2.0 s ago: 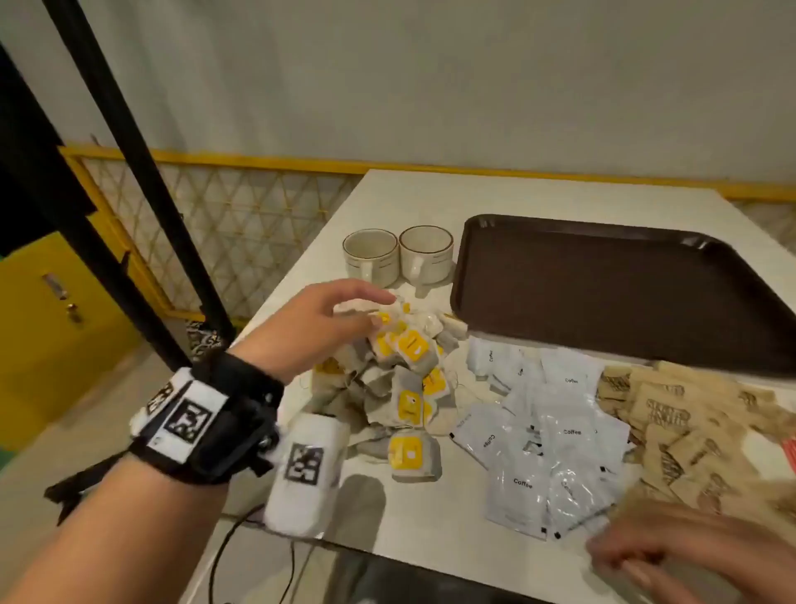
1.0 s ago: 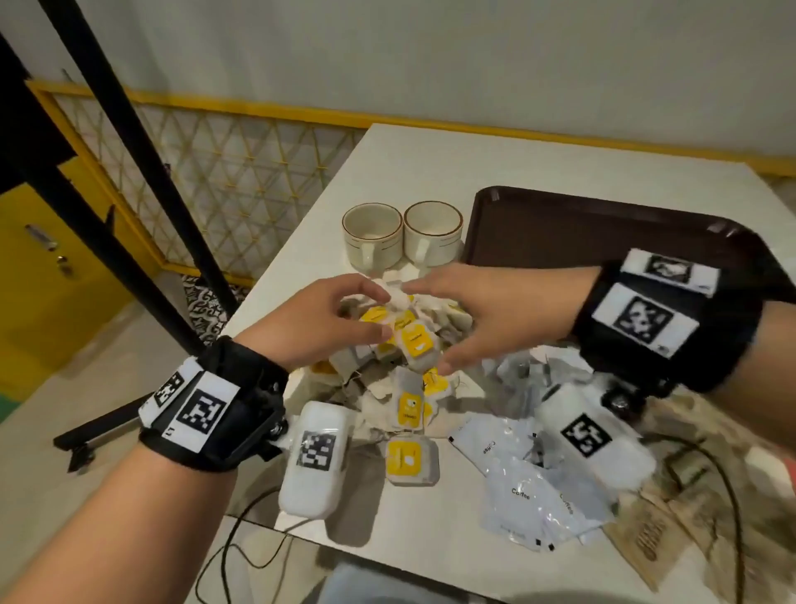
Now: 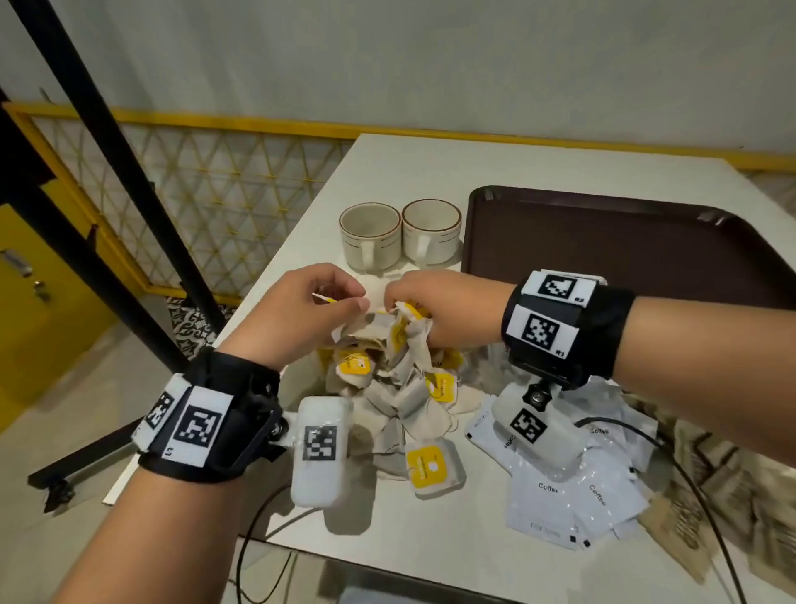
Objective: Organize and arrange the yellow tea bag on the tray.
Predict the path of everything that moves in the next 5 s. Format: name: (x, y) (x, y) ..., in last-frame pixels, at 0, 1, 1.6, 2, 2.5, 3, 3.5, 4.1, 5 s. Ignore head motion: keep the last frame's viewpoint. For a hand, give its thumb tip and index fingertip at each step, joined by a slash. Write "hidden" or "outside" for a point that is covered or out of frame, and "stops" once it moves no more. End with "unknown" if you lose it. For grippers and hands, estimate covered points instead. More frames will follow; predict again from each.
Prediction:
bunch of yellow-tagged tea bags: (396, 324) (592, 253) (657, 259) (640, 254) (606, 274) (609, 290) (624, 288) (622, 291) (633, 278)
left hand: (366, 298)/(364, 295) (554, 263)/(544, 234) (634, 272)/(630, 258) (605, 246)/(600, 231) (571, 253)/(567, 240) (557, 255)/(557, 249) (560, 269)/(562, 245) (559, 263)/(564, 251) (541, 270)/(557, 252)
right hand: (407, 335)/(387, 314) (589, 238)/(577, 222) (648, 234)/(639, 215) (643, 220)/(623, 210) (621, 248)/(610, 237) (598, 288)/(591, 256) (628, 267)/(611, 261) (606, 279)/(595, 258) (626, 259)/(617, 255)

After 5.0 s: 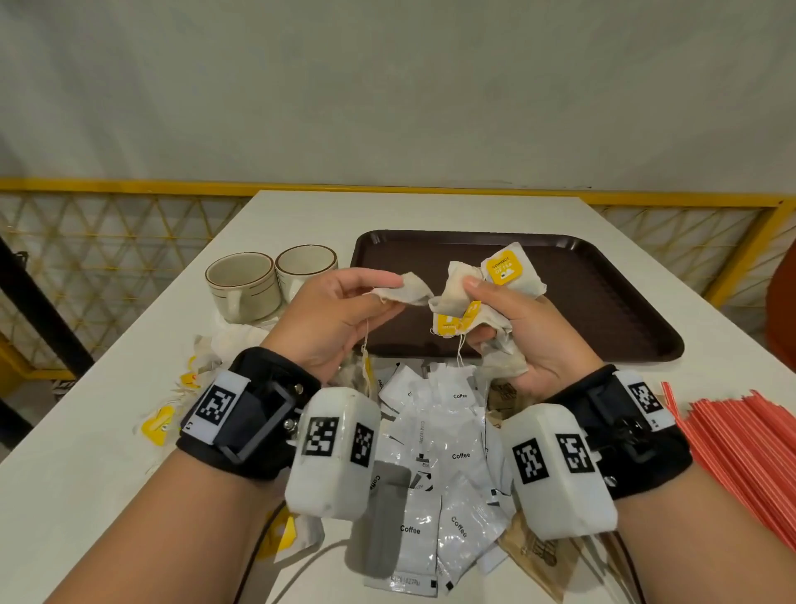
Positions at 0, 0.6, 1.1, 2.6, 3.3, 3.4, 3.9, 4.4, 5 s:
bunch of yellow-tagged tea bags: (473, 299) (466, 309) (471, 305) (451, 324) (457, 310) (459, 312) (457, 312) (452, 313) (468, 312)
yellow-tagged tea bag: (366, 372) (350, 372) (350, 372) (350, 372) (350, 372) (350, 372) (324, 340) hidden hidden
left hand: (391, 301)/(402, 282) (387, 273)/(397, 274) (385, 287)/(388, 283) (409, 304)/(412, 279) (322, 298)/(338, 302) (320, 296)/(329, 302) (328, 327)/(330, 312) (408, 301)/(418, 281) (415, 313)/(437, 319)
right hand: (464, 282)/(461, 280) (445, 298)/(442, 299) (447, 298)/(446, 283) (431, 324)/(429, 284) (441, 301)/(439, 287) (440, 301)/(437, 287) (440, 304)/(436, 287) (437, 310)/(433, 282) (454, 284)/(460, 287)

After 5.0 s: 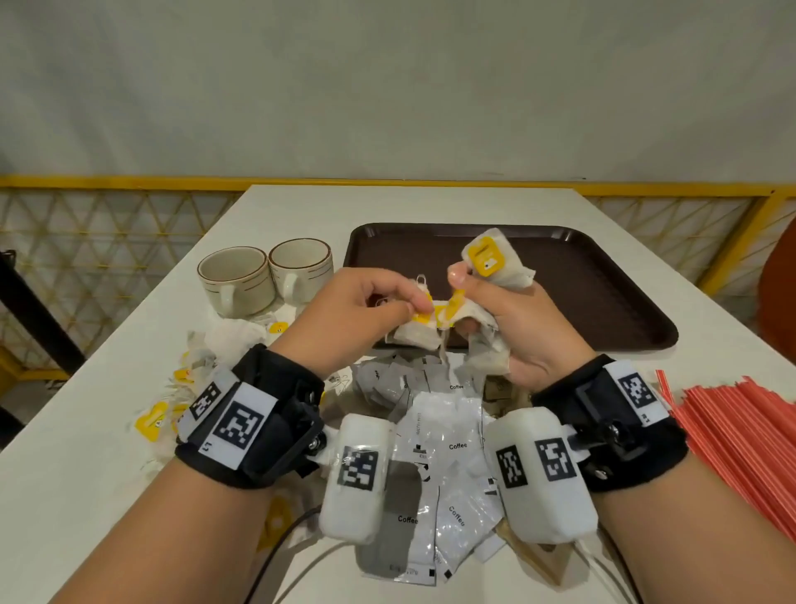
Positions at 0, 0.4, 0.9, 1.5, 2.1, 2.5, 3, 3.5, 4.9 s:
bunch of yellow-tagged tea bags: (463, 303) (459, 303) (437, 310) (439, 302) (453, 288) (448, 294) (385, 286) (422, 292) (454, 308)
left hand: (410, 304)/(432, 310) (444, 304)/(435, 330) (415, 310)/(428, 308) (388, 285)/(391, 279) (420, 283)/(437, 263) (423, 282)/(426, 276) (381, 268)/(383, 280) (385, 283)/(403, 275) (467, 329)/(444, 335)
right hand: (449, 274)/(455, 277) (439, 279)/(441, 277) (417, 313)/(413, 294) (436, 315)/(441, 317) (436, 290)/(434, 290) (416, 326)/(416, 327) (457, 270)/(471, 278) (454, 287)/(459, 286) (462, 264)/(441, 263)

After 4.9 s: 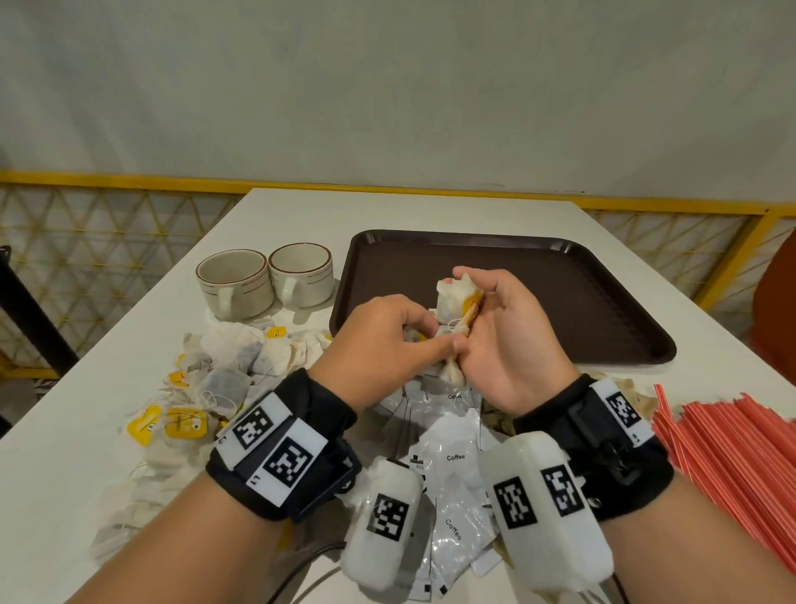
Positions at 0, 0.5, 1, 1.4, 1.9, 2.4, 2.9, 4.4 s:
bunch of yellow-tagged tea bags: (455, 318) (437, 309) (400, 304) (398, 307) (397, 302) (421, 318) stops
yellow-tagged tea bag: hidden hidden (444, 396) (419, 419) (403, 451) stops
left hand: (468, 338)/(444, 344) (421, 307)/(414, 328) (393, 287)/(391, 309) (392, 290)/(391, 314) (391, 287)/(392, 304) (411, 296)/(425, 306) (404, 297)/(418, 302) (403, 296)/(398, 279)
right hand: (464, 274)/(443, 271) (457, 283)/(452, 261) (430, 369)/(420, 347) (443, 331)/(425, 308) (456, 334)/(445, 310) (430, 319)/(427, 286) (439, 302)/(438, 298) (426, 310)/(423, 277)

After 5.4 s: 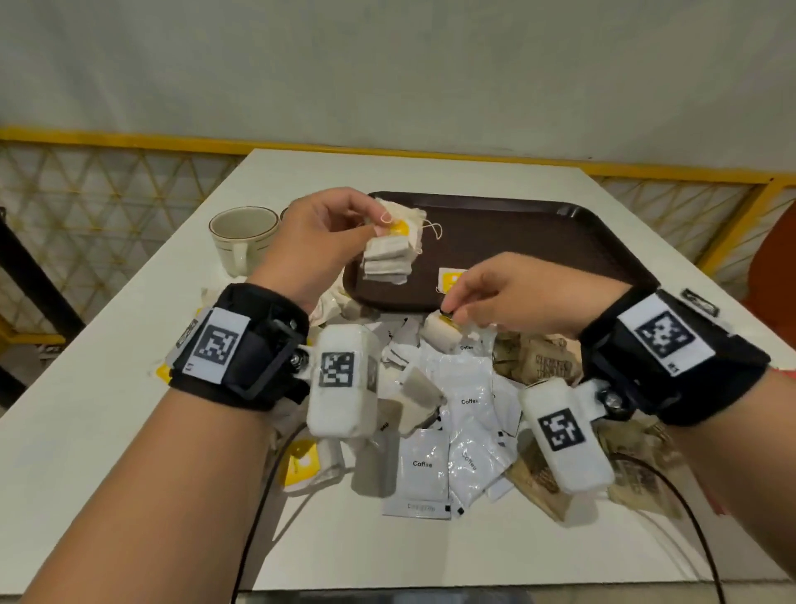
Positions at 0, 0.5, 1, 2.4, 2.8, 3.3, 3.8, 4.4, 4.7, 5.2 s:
bunch of yellow-tagged tea bags: (393, 242) (383, 235) (379, 232) (425, 262) (428, 261) (411, 250) (405, 247) (402, 168) (419, 169) (403, 211)
yellow-tagged tea bag: (450, 280) (450, 280) (450, 280) (450, 280) (450, 280) (450, 280) (449, 276) (455, 221) (447, 195) (414, 194)
yellow-tagged tea bag: (443, 330) (440, 333) (432, 430) (441, 265) (443, 256) hidden hidden hidden hidden hidden
yellow-tagged tea bag: (418, 395) (418, 395) (404, 418) hidden hidden hidden hidden hidden hidden hidden
left hand: (384, 232)/(390, 223) (375, 224)/(377, 212) (365, 222)/(369, 211) (403, 242)/(424, 242) (402, 245)/(425, 242) (387, 241)/(414, 229) (377, 240)/(403, 228) (382, 152)/(402, 154) (402, 161)/(415, 157) (390, 191)/(396, 176)
right hand: (451, 310)/(438, 312) (436, 342)/(428, 312) (417, 433)/(388, 427) (436, 259)/(433, 231) (434, 249)/(438, 220) (457, 242)/(451, 227) (460, 270)/(457, 256) (458, 217)/(450, 205) (448, 195)/(437, 183) (413, 180)/(412, 179)

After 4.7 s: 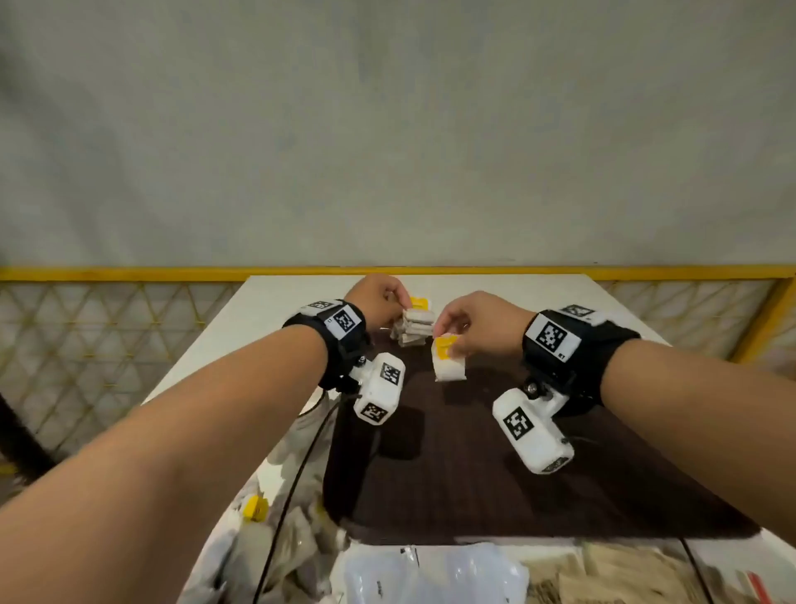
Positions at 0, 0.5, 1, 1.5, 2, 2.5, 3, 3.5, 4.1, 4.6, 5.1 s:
bunch of yellow-tagged tea bags: (414, 321) (400, 361) (394, 360) (395, 368) stops
yellow-tagged tea bag: (448, 357) (410, 348) hidden hidden hidden hidden hidden hidden hidden hidden hidden
left hand: (395, 312)/(409, 312) (385, 334)/(391, 318) (368, 318)/(377, 319) (371, 322)/(388, 318) (375, 335)/(377, 336) (366, 334)/(370, 335) (368, 337)/(365, 336) (362, 328)/(362, 331) (367, 344)/(364, 344) (367, 334)/(353, 334) (358, 342)/(357, 339)
right hand: (448, 353)/(435, 341) (409, 330)/(407, 330) (405, 348)/(399, 335) (398, 352)/(389, 347) (395, 349)/(389, 337) (396, 350)/(391, 346) (398, 347)/(387, 340) (389, 345)/(387, 343) (389, 347)/(386, 336) (384, 351)/(384, 339) (385, 360)/(384, 349)

